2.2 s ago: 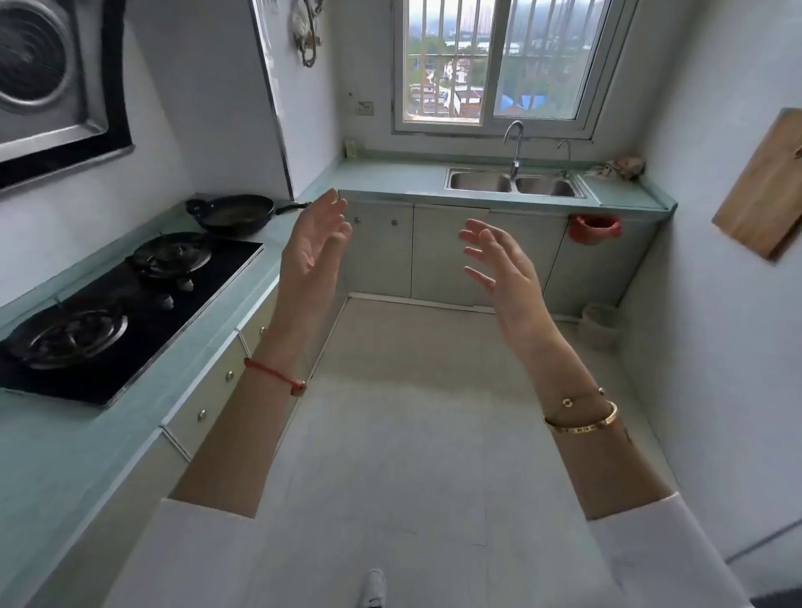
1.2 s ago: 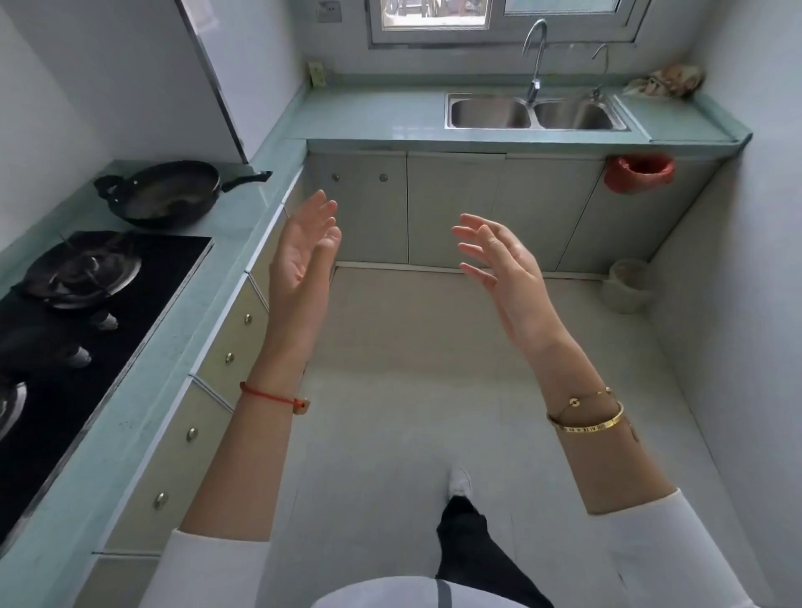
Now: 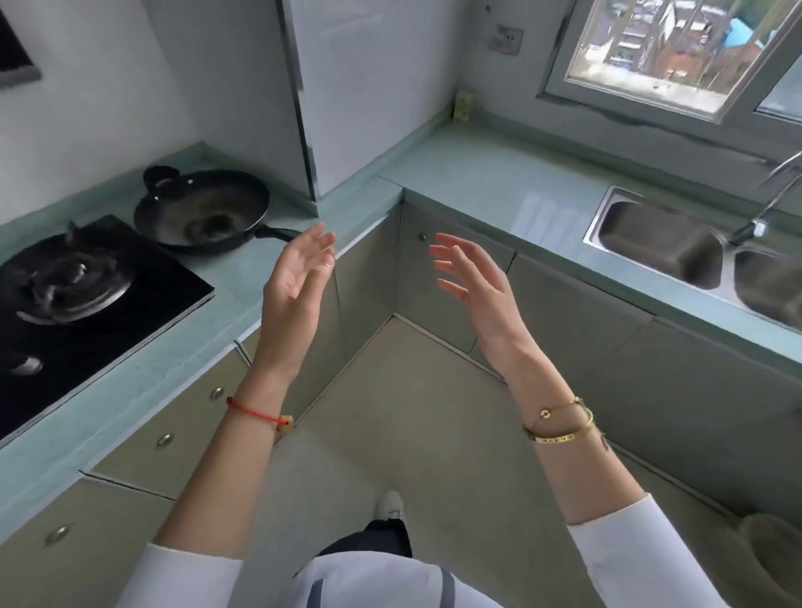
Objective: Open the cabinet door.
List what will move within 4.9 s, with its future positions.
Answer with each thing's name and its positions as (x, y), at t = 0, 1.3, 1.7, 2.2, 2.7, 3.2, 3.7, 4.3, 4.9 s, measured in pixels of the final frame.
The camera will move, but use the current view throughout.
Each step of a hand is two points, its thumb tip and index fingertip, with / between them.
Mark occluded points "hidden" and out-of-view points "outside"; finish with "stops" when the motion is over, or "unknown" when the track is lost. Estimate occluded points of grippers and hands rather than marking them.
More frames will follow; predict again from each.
olive-green cabinet door: (316, 349) (316, 349) (316, 349) (316, 349) (313, 337) (346, 345) (363, 365) (359, 408) (355, 416)
left hand: (326, 255)/(324, 225) (347, 208)/(335, 201) (336, 266)/(332, 261) (324, 267)/(326, 267) (331, 267)/(327, 266) (352, 297)/(347, 291) (367, 341)/(364, 333) (361, 408)/(343, 410) (348, 430)/(337, 437)
right hand: (452, 250)/(435, 238) (388, 187)/(373, 190) (362, 241)/(353, 242) (348, 256)/(340, 256) (347, 259)/(338, 254) (367, 283)/(358, 283) (380, 332)/(374, 331) (351, 406)/(343, 412) (333, 424)/(321, 423)

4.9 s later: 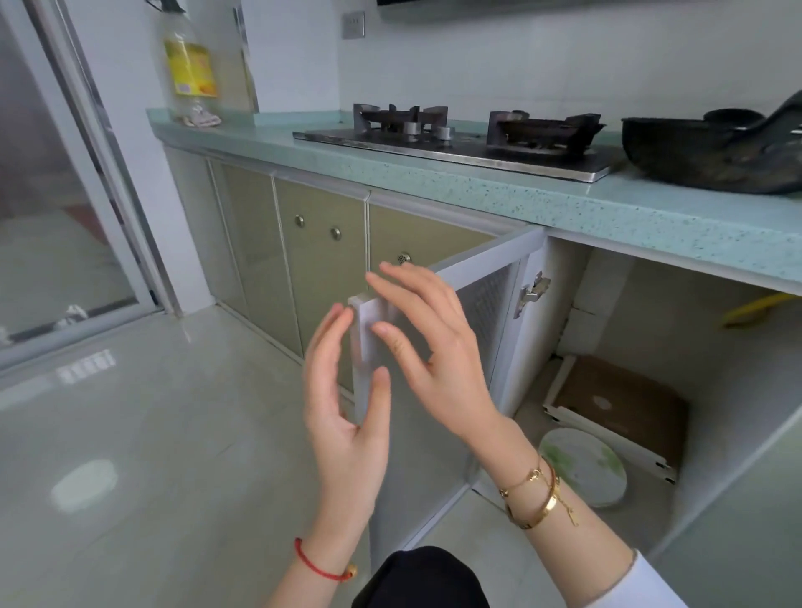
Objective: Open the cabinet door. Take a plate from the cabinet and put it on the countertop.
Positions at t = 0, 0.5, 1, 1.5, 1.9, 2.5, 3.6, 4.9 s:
olive-green cabinet door: (432, 432) (517, 340) stops
gray-green cabinet door: (752, 533) (752, 533) outside outside outside hidden outside outside
left hand: (377, 368)/(350, 319) (663, 392)/(671, 348) outside outside outside unknown
right hand: (382, 316)/(377, 277) (727, 364)/(730, 335) outside outside outside unknown

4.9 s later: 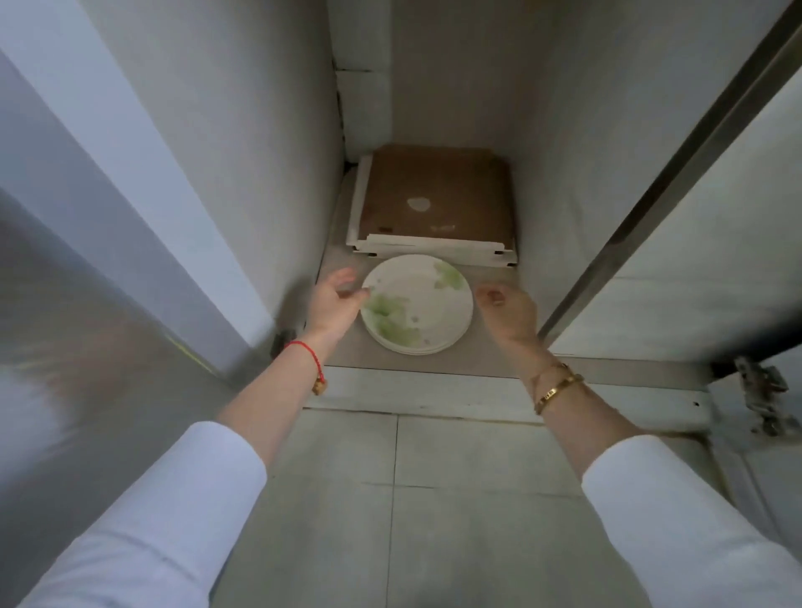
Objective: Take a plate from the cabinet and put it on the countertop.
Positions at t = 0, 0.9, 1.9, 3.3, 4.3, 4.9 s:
white plate with green flowers: (416, 303) (416, 303) (468, 401) hidden hidden hidden
left hand: (370, 294)/(355, 275) (361, 318)/(375, 296) (329, 437)/(362, 320) unknown
right hand: (479, 290)/(472, 289) (466, 308)/(468, 299) (611, 439)/(628, 395) unknown

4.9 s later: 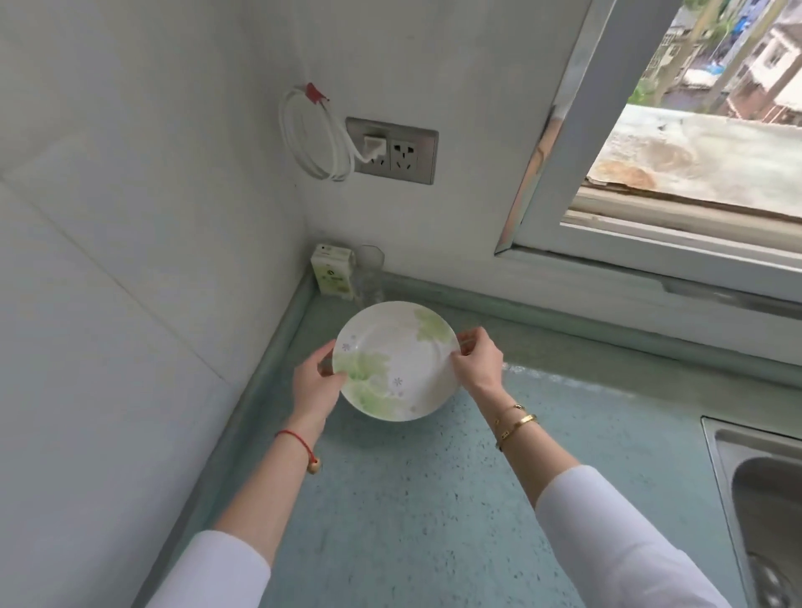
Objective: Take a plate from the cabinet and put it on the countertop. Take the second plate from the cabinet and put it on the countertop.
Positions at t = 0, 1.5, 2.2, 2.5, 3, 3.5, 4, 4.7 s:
white plate with green flowers: (397, 360) (395, 362) (380, 352) stops
left hand: (344, 380)/(337, 342) (334, 387)/(318, 351) outside unknown
right hand: (464, 355)/(459, 343) (456, 364)/(456, 351) outside unknown

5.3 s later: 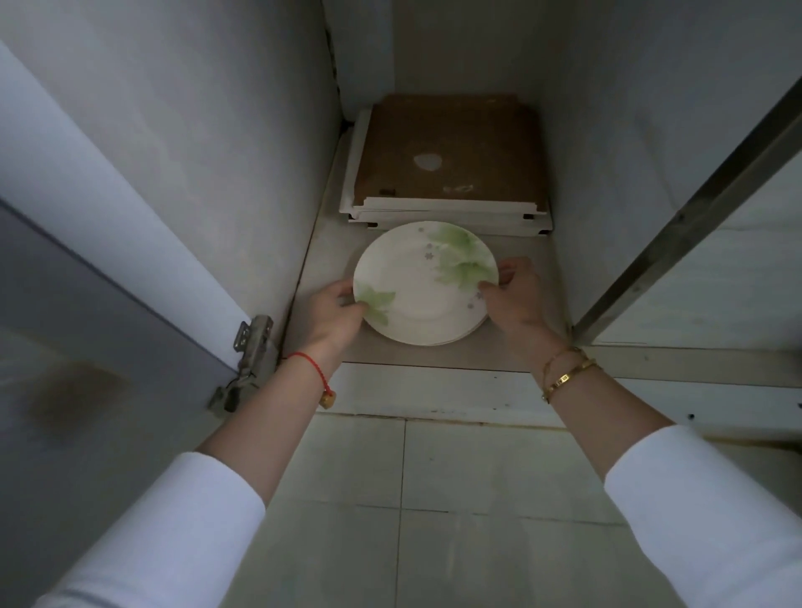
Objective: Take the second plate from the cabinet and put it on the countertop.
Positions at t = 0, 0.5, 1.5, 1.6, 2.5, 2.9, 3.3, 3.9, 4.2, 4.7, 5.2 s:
left hand: (365, 311)/(362, 283) (346, 320)/(333, 267) unknown
right hand: (486, 287)/(497, 271) (529, 293)/(535, 261) unknown

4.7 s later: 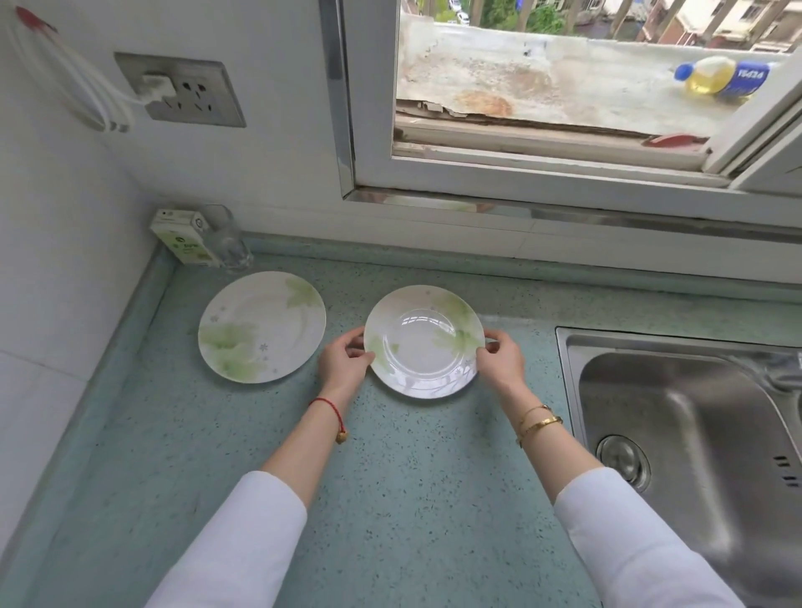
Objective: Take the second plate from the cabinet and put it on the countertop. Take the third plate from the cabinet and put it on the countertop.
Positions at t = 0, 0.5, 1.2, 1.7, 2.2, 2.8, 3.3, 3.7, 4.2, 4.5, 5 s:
left hand: (370, 359)/(363, 330) (346, 382)/(335, 353) unknown
right hand: (483, 353)/(483, 334) (458, 360)/(454, 351) outside unknown

